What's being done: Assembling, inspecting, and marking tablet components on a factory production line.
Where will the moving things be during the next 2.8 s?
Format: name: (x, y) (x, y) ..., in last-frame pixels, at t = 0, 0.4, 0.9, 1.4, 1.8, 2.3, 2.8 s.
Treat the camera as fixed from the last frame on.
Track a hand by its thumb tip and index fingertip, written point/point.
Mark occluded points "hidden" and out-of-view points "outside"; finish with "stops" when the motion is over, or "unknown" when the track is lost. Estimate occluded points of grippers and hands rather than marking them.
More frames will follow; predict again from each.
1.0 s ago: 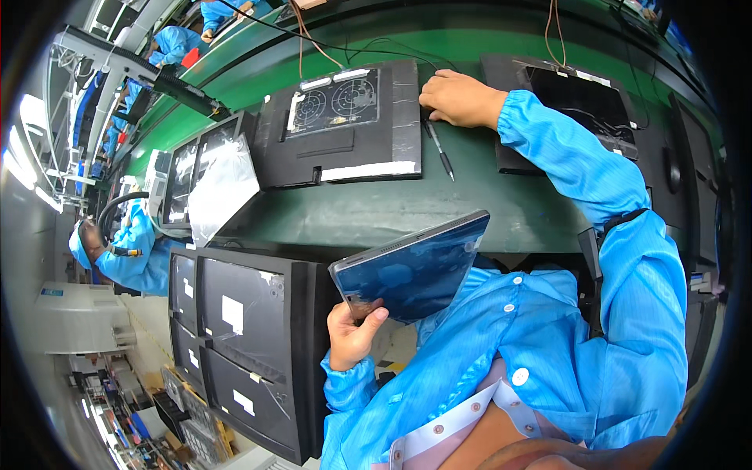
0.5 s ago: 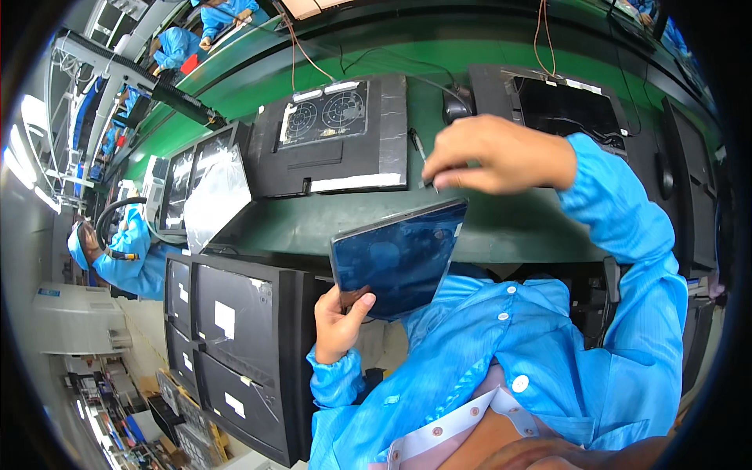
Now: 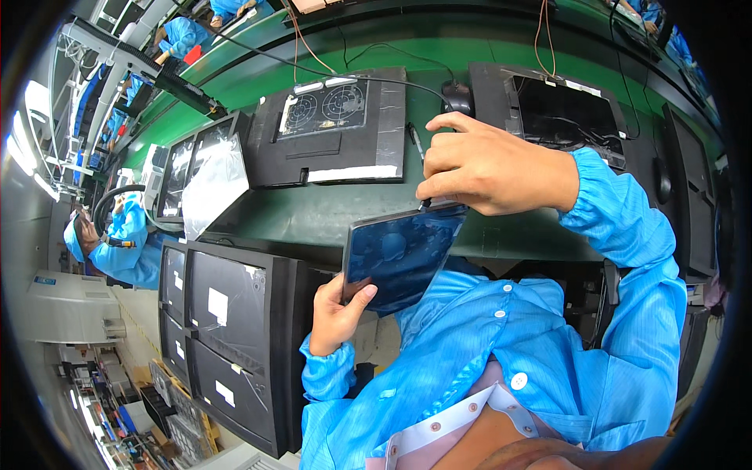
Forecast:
black tablet screen panel: (402, 256) (405, 254) (391, 174) (331, 114) (327, 116) stops
left hand: (372, 289)/(368, 266) (380, 281)/(376, 264) (326, 177)/(293, 167) (352, 156)/(308, 152) (352, 155)/(310, 151) (356, 159)/(311, 147) (351, 158)/(305, 153)
right hand: (449, 198)/(430, 199) (454, 196)/(437, 197) (433, 112)/(426, 123) (388, 105)/(382, 108) (388, 151)/(402, 113) (386, 156)/(377, 130) (424, 155)/(437, 138)

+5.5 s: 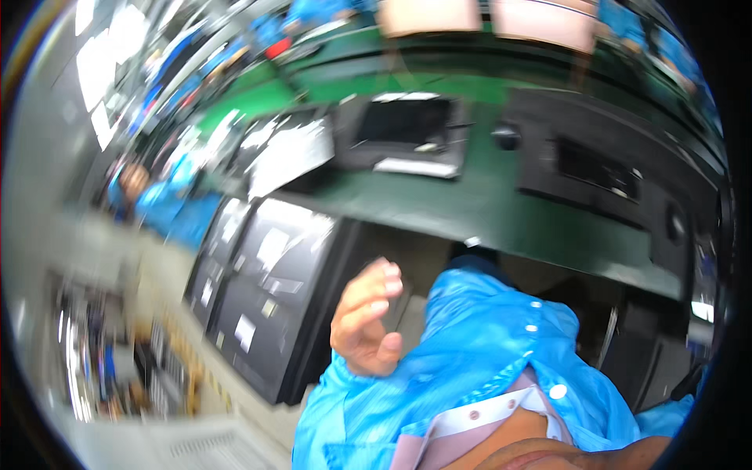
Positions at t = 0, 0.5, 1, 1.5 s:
black marker pen: hidden (347, 215) (337, 135) (322, 291)
plastic-wrapped silver tablet: (291, 156) (291, 156) (279, 148) (269, 246)
left hand: (397, 336)/(367, 279) (256, 410)/(237, 407) (262, 415)/(247, 419) (319, 344)/(286, 335)

